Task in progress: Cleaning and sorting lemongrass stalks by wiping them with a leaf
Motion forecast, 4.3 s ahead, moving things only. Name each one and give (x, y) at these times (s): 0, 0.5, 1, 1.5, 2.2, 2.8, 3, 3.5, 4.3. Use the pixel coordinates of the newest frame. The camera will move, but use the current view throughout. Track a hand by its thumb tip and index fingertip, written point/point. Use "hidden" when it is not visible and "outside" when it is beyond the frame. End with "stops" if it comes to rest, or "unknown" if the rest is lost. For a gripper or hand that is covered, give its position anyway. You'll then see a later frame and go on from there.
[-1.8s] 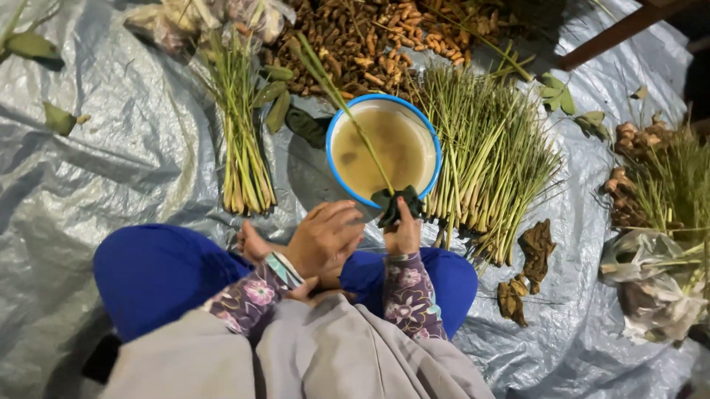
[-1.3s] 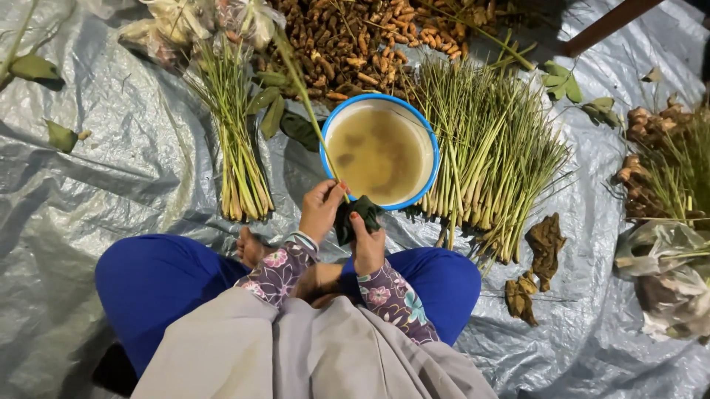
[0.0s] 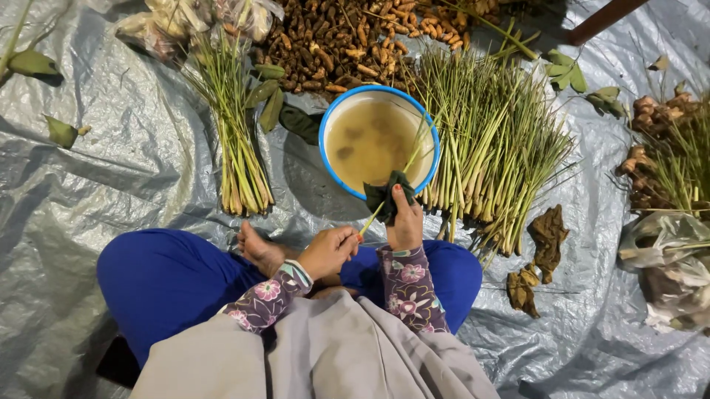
crumpled dark green leaf: (388, 195) (395, 194) (404, 193) (423, 192) (455, 198) (454, 196) (452, 196) (446, 183) (445, 179)
single lemongrass stalk: (396, 183) (391, 199) (388, 213) (385, 223) (225, 125) hidden hidden hidden hidden
small bundle of lemongrass: (235, 133) (235, 133) (235, 133) (235, 133) (235, 133) (235, 129) (231, 127) (229, 115) (253, 89)
left hand: (355, 237)/(357, 249) (346, 249)/(339, 261) (331, 266)/(325, 274) (315, 268)/(314, 272) (246, 176)/(247, 176) (259, 167)/(230, 160) (274, 169)/(222, 154) (244, 160)/(215, 145) (259, 131)/(233, 108)
right hand: (395, 181)/(389, 183) (405, 179)/(399, 180) (418, 179)/(409, 176) (439, 181)/(430, 175) (476, 194)/(466, 190) (474, 189)/(466, 187) (472, 190)/(464, 188) (464, 178)/(455, 178) (464, 172)/(454, 168)

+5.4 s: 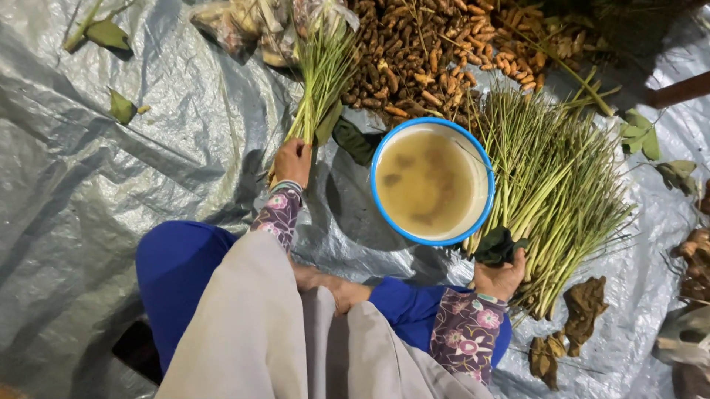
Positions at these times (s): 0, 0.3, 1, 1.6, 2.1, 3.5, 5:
crumpled dark green leaf: (498, 246) (499, 247) (578, 279) (527, 236) (569, 265) (401, 286) (392, 248)
pair of lemongrass stalks: hidden hidden hidden hidden hidden (353, 153) (420, 213)
left hand: (307, 146)/(303, 145) (321, 162)/(309, 154) (342, 243)/(344, 222) (344, 256)/(348, 238) (349, 259)/(355, 241) (374, 254)/(371, 241) (368, 299)/(377, 292)
right hand: (523, 245)/(508, 240) (523, 247)/(510, 239) (572, 275)/(578, 277) (513, 237)/(521, 242) (558, 258)/(549, 257) (416, 271)/(401, 257) (390, 252)/(389, 247)

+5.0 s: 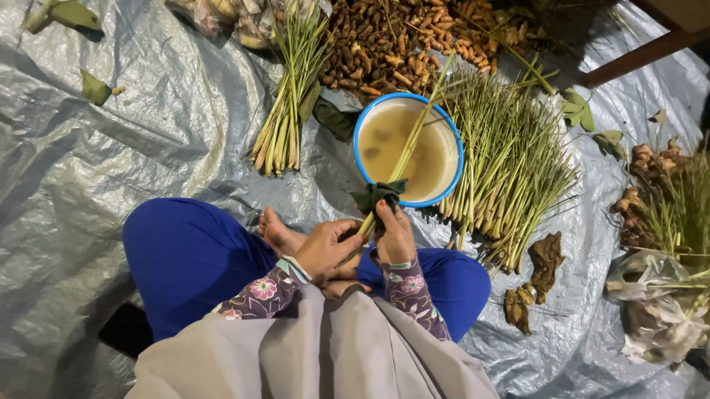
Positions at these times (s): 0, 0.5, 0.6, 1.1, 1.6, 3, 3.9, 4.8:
crumpled dark green leaf: (379, 198) (410, 186) (415, 184) (427, 180) (430, 178) (444, 175) (458, 178) (380, 207)
pair of lemongrass stalks: (404, 158) (406, 198) (404, 202) (408, 201) (408, 203) (398, 212) (391, 210) (416, 157)
left hand: (364, 235)/(371, 230) (361, 260)/(367, 252) (358, 262)/(364, 254) (352, 264)/(355, 255) (346, 267)/(353, 258) (327, 271)/(334, 260) (319, 256)/(327, 248) (363, 219)/(370, 225)
right hand: (378, 201)/(377, 198) (415, 186)/(409, 182) (418, 184)/(412, 180) (430, 177)/(424, 174) (435, 177)/(429, 173) (452, 169)/(438, 165) (484, 165)/(456, 164) (382, 208)/(374, 224)

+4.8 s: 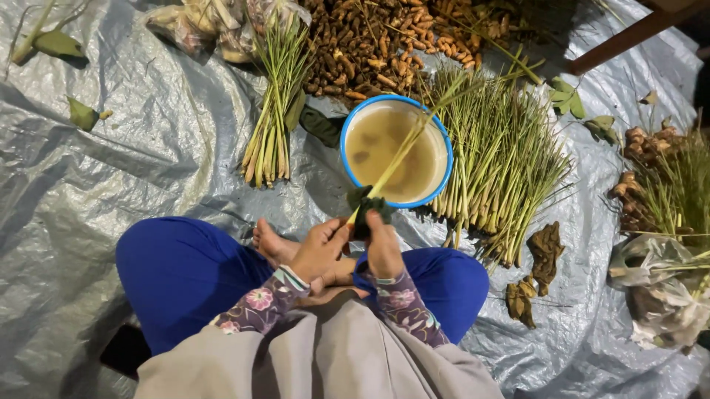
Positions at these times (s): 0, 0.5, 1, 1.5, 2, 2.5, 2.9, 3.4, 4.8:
crumpled dark green leaf: (368, 211) (387, 204) (413, 194) (404, 201) (368, 217) (405, 196) (419, 190) (403, 197) (428, 192)
pair of lemongrass stalks: (399, 158) (404, 183) (397, 206) (382, 179) (385, 184) (388, 214) (384, 224) (371, 220) (363, 233)
left hand: (350, 224)/(358, 229) (356, 241)/(365, 239) (359, 251)/(356, 267) (341, 226)/(354, 240) (349, 226)/(350, 262) (353, 249)/(358, 272) (342, 261)/(345, 280) (340, 246)/(348, 236) (321, 259)/(336, 251)
right hand: (370, 212)/(365, 228) (390, 197)/(381, 190) (421, 183)/(412, 177) (428, 189)/(408, 178) (367, 209)/(356, 209) (409, 187)/(401, 181) (425, 180)/(418, 172) (407, 190)/(401, 181) (440, 180)/(433, 176)

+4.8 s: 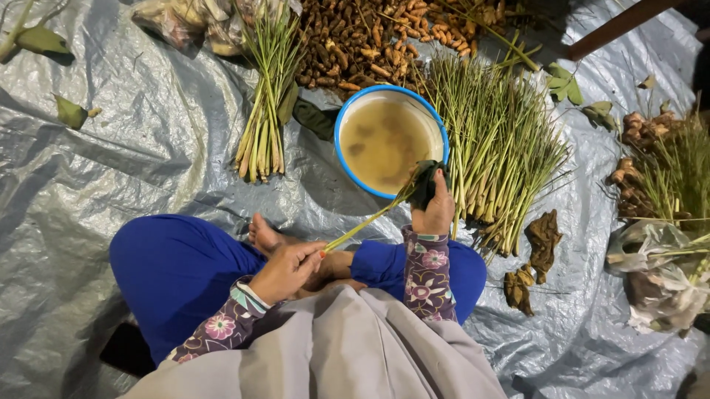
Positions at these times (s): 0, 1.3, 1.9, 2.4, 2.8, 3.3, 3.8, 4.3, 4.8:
crumpled dark green leaf: (425, 183) (387, 192) (415, 185) (412, 189) (362, 208) (390, 193) (404, 187) (366, 208) (403, 188)
pair of lemongrass stalks: (361, 226) (366, 211) (366, 221) (357, 201) (366, 199) (370, 208) (354, 206) (361, 197) (370, 216)
left hand: (318, 254)/(333, 245) (344, 232)/(351, 238) (337, 244)/(346, 244) (334, 225)/(343, 227) (347, 219)/(350, 227) (344, 230)/(354, 231) (337, 224)/(347, 226) (347, 214)/(355, 217) (354, 233)/(363, 236)
right hand: (437, 170)/(430, 167) (396, 181)/(383, 176) (428, 175)/(411, 170) (436, 182)/(415, 165) (359, 199)/(358, 193) (394, 180)/(388, 175) (425, 173)/(404, 166) (368, 199)/(364, 197) (409, 178)/(400, 174)

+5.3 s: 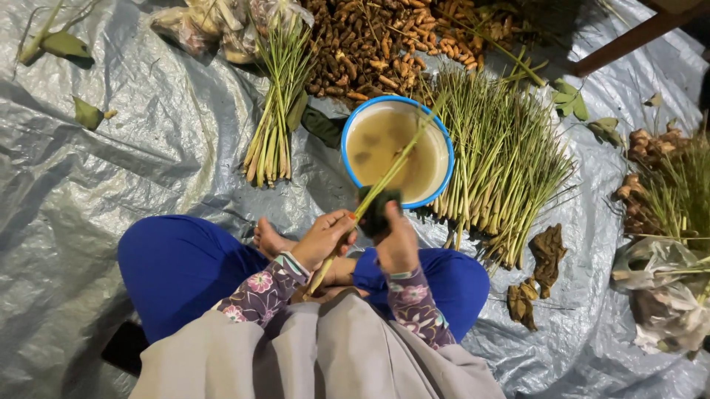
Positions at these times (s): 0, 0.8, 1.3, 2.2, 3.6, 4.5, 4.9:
crumpled dark green leaf: (378, 211) (405, 196) (418, 192) (361, 207) (347, 221) (354, 193) (368, 196)
pair of lemongrass stalks: (372, 195) (374, 219) (370, 223) (339, 139) (288, 143) (285, 206) (283, 212)
left hand: (355, 216)/(358, 224) (354, 236)/(359, 246) (341, 244)/(346, 248) (343, 188)/(345, 184) (299, 145)/(299, 147) (324, 189)/(323, 190) (322, 202)/(320, 202)
right hand: (387, 194)/(378, 199) (410, 184)/(397, 182) (429, 179)/(417, 173) (389, 184)/(374, 182) (340, 209)/(336, 221) (365, 191)/(355, 189) (385, 188)/(372, 177)

